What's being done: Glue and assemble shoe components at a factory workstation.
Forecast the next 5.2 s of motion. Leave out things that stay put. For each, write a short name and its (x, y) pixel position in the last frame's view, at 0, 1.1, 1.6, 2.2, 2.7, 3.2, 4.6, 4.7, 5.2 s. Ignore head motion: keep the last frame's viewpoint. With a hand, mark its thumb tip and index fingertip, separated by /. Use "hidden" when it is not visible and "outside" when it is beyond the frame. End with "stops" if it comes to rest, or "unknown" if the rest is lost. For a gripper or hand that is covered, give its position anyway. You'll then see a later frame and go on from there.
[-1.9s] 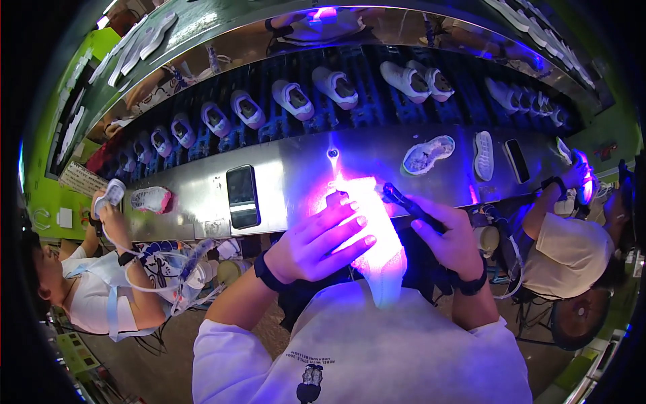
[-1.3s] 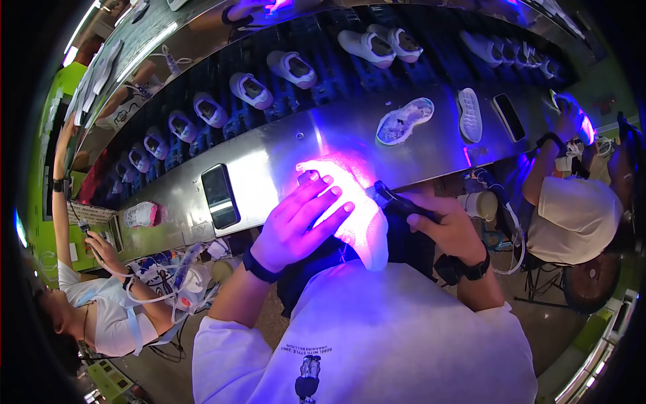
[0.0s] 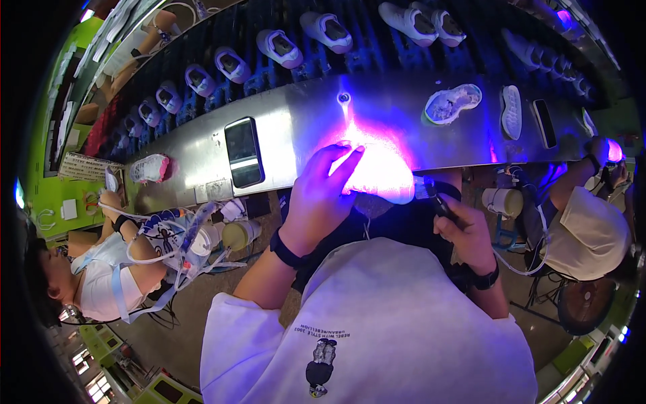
black glue brush: (438, 202) (435, 155) (429, 163) (430, 165) (448, 189) (451, 162) (456, 169) (461, 174) (479, 185)
white shoe upper: (378, 172) (380, 173) (378, 172) (382, 176) (376, 156) (391, 159) (372, 151) (378, 157) (401, 165)
left hand: (347, 187)/(363, 149) (382, 210)/(368, 158) (381, 202)/(379, 174) (389, 190)/(386, 184) (376, 156)/(369, 151) (366, 141)/(379, 149) (356, 169)/(362, 134) (361, 167)/(374, 143) (393, 172)/(421, 171)
right hand: (435, 221)/(429, 197) (441, 177)/(437, 141) (435, 182)/(427, 152) (438, 186)/(433, 160) (451, 209)/(442, 184) (466, 182)/(458, 153) (462, 194)/(459, 156) (467, 197)/(467, 158) (487, 209)/(488, 173)

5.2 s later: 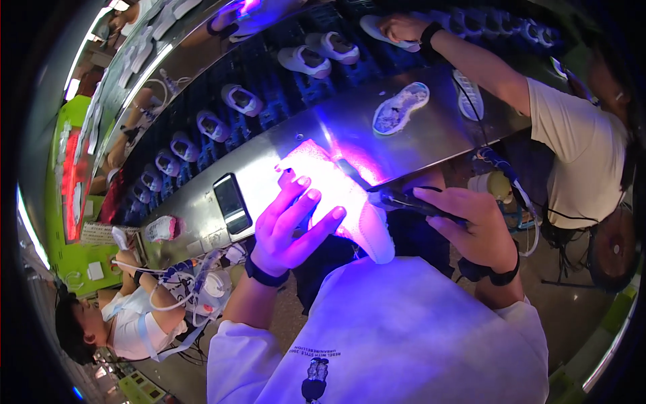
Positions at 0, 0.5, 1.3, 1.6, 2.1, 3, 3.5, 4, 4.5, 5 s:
black glue brush: (414, 204) (415, 152) (412, 130) (402, 130) (420, 123) (401, 148) (435, 192) (425, 180) (425, 184) (427, 191)
white shoe upper: (341, 200) (313, 139) (279, 89) (259, 90) stops
white shoe upper: (334, 47) (334, 47) (334, 47) (333, 52) (344, 146) (364, 199) (374, 186) (370, 185) (368, 188) (366, 179)
left hand: (326, 214)/(343, 210) (309, 150)/(291, 125) (302, 43)/(292, 35) (327, 47)/(317, 46) (345, 173)/(326, 137) (349, 207)/(360, 200) (361, 197)/(374, 182) (345, 196)/(363, 176) (342, 195)/(360, 173) (347, 196)/(352, 161)
right hand: (435, 224)/(418, 190) (423, 175)/(415, 152) (414, 148)/(413, 131) (404, 149)/(402, 131) (417, 140)/(415, 124) (410, 166)/(401, 135) (440, 208)/(430, 186) (433, 197)/(421, 178) (432, 200)/(420, 179) (428, 207)/(422, 188)

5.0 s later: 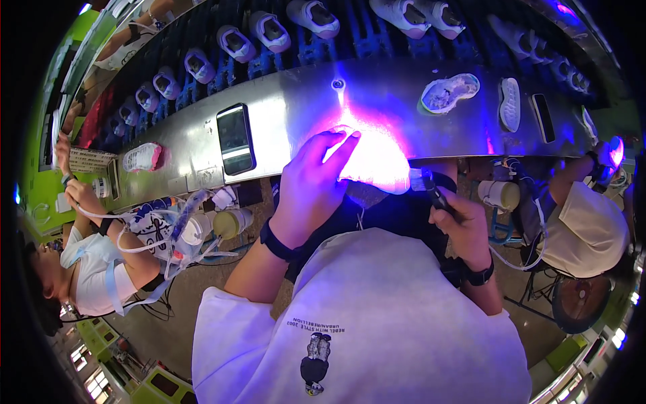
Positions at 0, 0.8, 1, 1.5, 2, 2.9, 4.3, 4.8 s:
black glue brush: (434, 194) (447, 155) (428, 146) (413, 154) (435, 175) (426, 178) (417, 165) (427, 116)
white shoe upper: (371, 162) (379, 161) (374, 164) (360, 166) (372, 168) (355, 153) (369, 164) (356, 157)
left hand: (341, 175)/(359, 136) (366, 201)/(365, 149) (364, 207)/(359, 153) (361, 203)/(359, 164) (384, 178)/(384, 166) (346, 158)/(345, 149) (321, 148)/(356, 158) (349, 197)/(346, 137)
right hand: (432, 213)/(428, 189) (451, 177)/(447, 148) (435, 168)/(432, 136) (420, 176)/(413, 149) (443, 196)/(438, 171) (437, 196)/(428, 169) (419, 175)/(419, 151) (433, 140)/(429, 100)

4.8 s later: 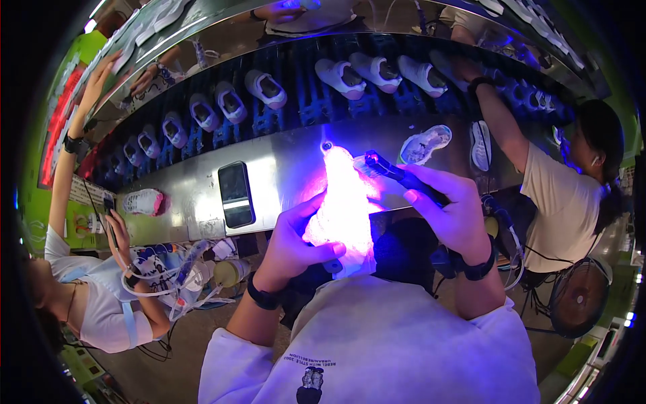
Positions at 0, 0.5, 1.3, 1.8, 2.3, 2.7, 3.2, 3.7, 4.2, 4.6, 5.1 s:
black glue brush: (402, 178) (412, 207) (426, 167) (423, 164) (435, 159) (431, 157) (439, 160) (440, 172) (437, 195) (442, 198) (447, 208)
white shoe upper: (343, 212) (359, 208) (286, 94) (282, 87) stops
white shoe upper: (376, 72) (376, 72) (376, 72) (376, 72) (376, 72) (358, 69) (374, 120) (372, 174) (404, 217) (424, 212) (425, 202)
left hand: (342, 249)/(335, 198) (364, 225)/(359, 195) (299, 77)/(282, 77) (378, 91)/(372, 65) (366, 112)/(370, 88) (368, 89)/(357, 70) (365, 136)/(350, 108) (365, 191)/(352, 171) (378, 223)/(394, 205) (394, 222)/(415, 213) (391, 212)/(415, 204)
right hand: (408, 196)/(403, 164) (416, 223)/(414, 198) (425, 183)/(426, 170) (423, 182)/(426, 168) (431, 174)/(430, 163) (426, 174)/(426, 163) (433, 175)/(433, 163) (440, 188)/(442, 166) (441, 211)/(440, 183) (445, 212)/(441, 187) (451, 224)/(445, 203)

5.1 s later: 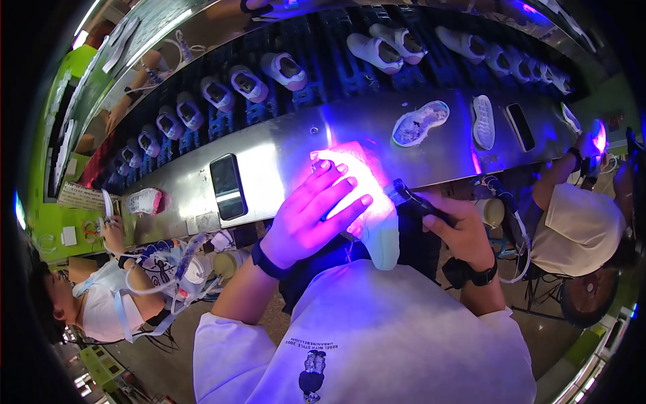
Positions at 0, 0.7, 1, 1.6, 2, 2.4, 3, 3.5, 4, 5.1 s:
black glue brush: (420, 204) (419, 231) (424, 223) (430, 201) (429, 181) (406, 188) (413, 201) (425, 215) (408, 205) (398, 173)
white shoe upper: (363, 202) (349, 203) (354, 198) (361, 204) (366, 204) (342, 208) (360, 210) (347, 191) (327, 202) (341, 202)
left hand: (342, 212)/(366, 202) (326, 215)/(341, 177) (329, 210)/(340, 176) (348, 225)/(354, 185) (363, 244)/(356, 191) (352, 243)/(349, 199) (369, 220)/(368, 210) (356, 201)/(353, 195) (314, 192)/(326, 190) (326, 205)/(347, 184)
right hand: (424, 224)/(417, 197) (417, 249)/(410, 224) (421, 240)/(420, 214) (436, 219)/(427, 191) (432, 204)/(426, 172) (414, 207)/(403, 177) (420, 217)/(413, 193) (426, 230)/(417, 210) (416, 221)/(407, 194) (402, 191)/(399, 165)

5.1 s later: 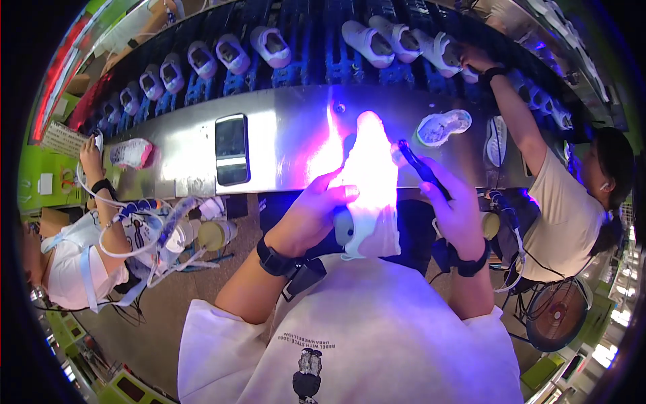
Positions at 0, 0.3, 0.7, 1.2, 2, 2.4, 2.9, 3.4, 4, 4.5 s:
black glue brush: (421, 169) (392, 201) (459, 138) (460, 152) (470, 169) (469, 144) stops
white shoe upper: (369, 187) (308, 143) (319, 118) (399, 104) (420, 164) (371, 104) (317, 51) (309, 42) stops
white shoe upper: (397, 38) (397, 38) (397, 38) (397, 38) (397, 38) (397, 38) (397, 38) (397, 38) (405, 44) (414, 70)
left hand: (350, 187)/(371, 170) (319, 175)/(309, 118) (309, 114)/(314, 106) (384, 110)/(372, 82) (400, 196)/(398, 132) (361, 107)/(351, 93) (325, 37)/(313, 38) (382, 28)/(366, 17) (397, 26)/(392, 15) (397, 72)/(396, 58)
right hand: (423, 187)/(423, 162) (398, 215)/(396, 189) (452, 158)/(453, 144) (458, 166)/(463, 146) (468, 189)/(470, 158) (466, 166)/(464, 147) (458, 165)/(459, 151) (460, 162)/(460, 148) stops

